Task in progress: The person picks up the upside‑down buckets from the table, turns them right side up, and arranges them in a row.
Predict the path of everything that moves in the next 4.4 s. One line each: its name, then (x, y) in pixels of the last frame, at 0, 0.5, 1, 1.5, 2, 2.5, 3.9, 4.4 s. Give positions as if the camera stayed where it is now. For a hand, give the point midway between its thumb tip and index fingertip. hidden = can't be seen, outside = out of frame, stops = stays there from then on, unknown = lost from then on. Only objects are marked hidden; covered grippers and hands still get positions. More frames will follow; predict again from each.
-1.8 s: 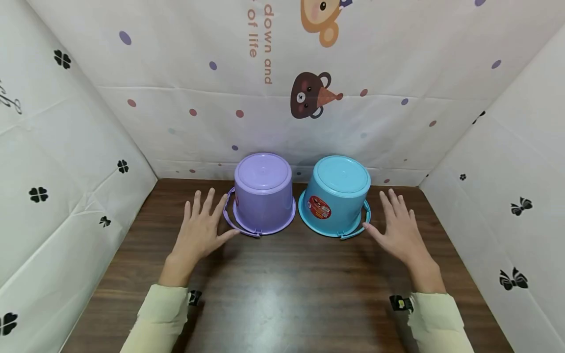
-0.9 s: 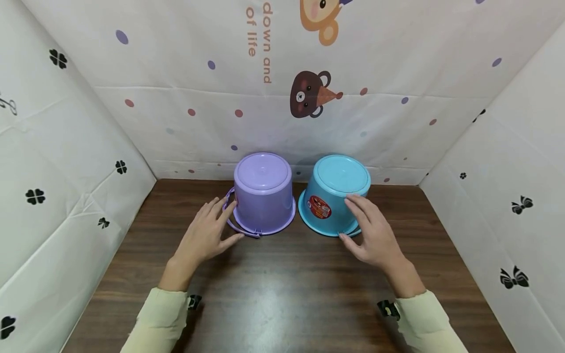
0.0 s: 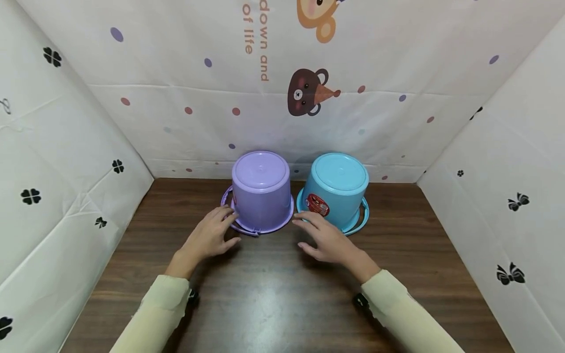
right hand: (298, 235) (289, 233) (288, 231) (288, 230) (288, 228) (287, 228) (286, 224) (285, 223)

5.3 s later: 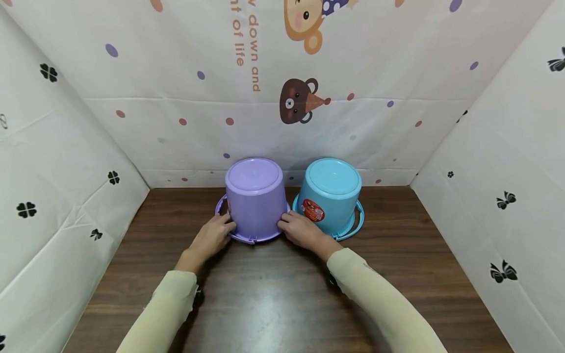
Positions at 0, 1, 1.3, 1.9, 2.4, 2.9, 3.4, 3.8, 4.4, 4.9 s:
left hand: (229, 234) (228, 237) (228, 236) (222, 235) (221, 234) (222, 233) (225, 230) (224, 228) (226, 223) (227, 220)
right hand: (283, 230) (286, 228) (288, 228) (288, 231) (291, 232) (294, 231) (297, 228) (296, 224) (298, 217) (298, 215)

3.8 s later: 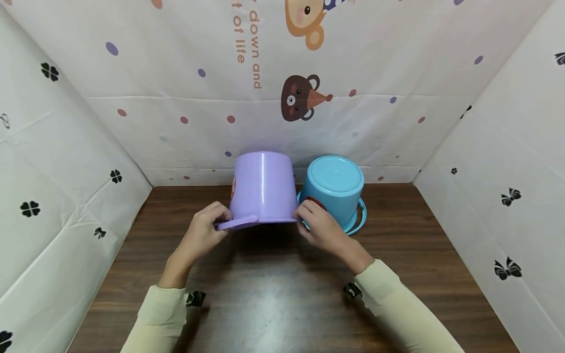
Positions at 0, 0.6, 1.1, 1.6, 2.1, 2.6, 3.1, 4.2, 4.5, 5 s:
purple plastic bucket: (264, 190) (263, 198) (263, 206) (262, 212) (261, 214) (259, 211) (258, 207) (253, 202) stops
left hand: (226, 226) (228, 222) (229, 218) (227, 211) (224, 200) (223, 188) (221, 179) (220, 173) stops
right hand: (298, 222) (300, 215) (300, 213) (299, 208) (297, 200) (295, 190) (293, 182) (284, 174) stops

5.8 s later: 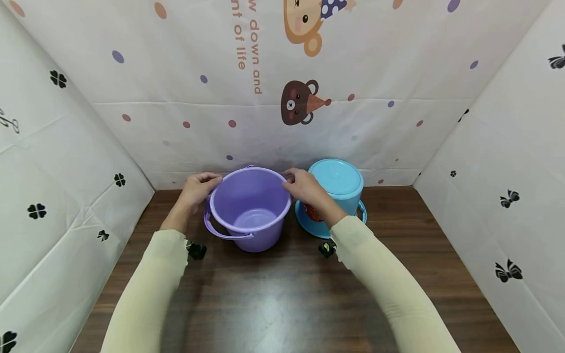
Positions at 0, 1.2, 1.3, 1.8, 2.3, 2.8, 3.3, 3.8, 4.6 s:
purple plastic bucket: (252, 208) (253, 208) (253, 208) (252, 208) (251, 203) (251, 198) stops
left hand: (222, 178) (208, 193) (208, 196) (213, 201) (213, 196) (213, 189) (212, 187) (211, 185) (205, 183)
right hand: (284, 179) (292, 203) (291, 204) (289, 203) (287, 197) (286, 191) (285, 189) (283, 190) (285, 198)

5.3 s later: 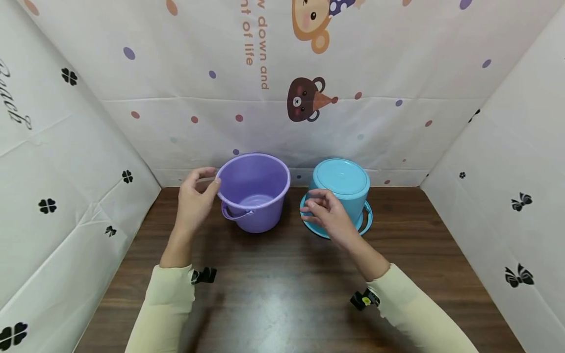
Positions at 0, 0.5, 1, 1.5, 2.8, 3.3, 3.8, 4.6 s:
left hand: (217, 175) (244, 186) (275, 206) (300, 225) (307, 233) (308, 233) stops
right hand: (311, 197) (333, 203) (355, 217) (366, 233) (367, 238) (365, 236) (365, 235) (362, 231)

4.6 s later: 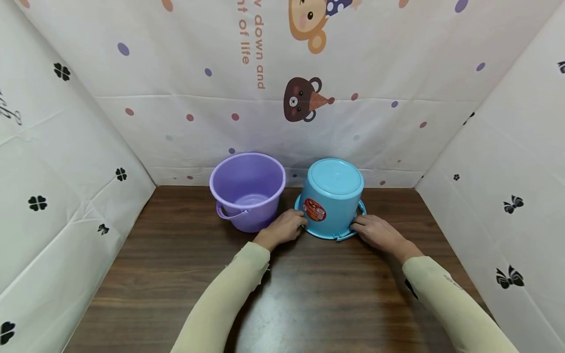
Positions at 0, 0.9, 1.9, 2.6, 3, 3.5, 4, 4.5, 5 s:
left hand: (306, 230) (306, 231) (304, 233) (303, 227) (303, 226) (306, 226) (304, 227) (305, 222) (305, 219)
right hand: (357, 231) (355, 229) (354, 232) (359, 234) (361, 236) (365, 235) (370, 232) (374, 227) (374, 225)

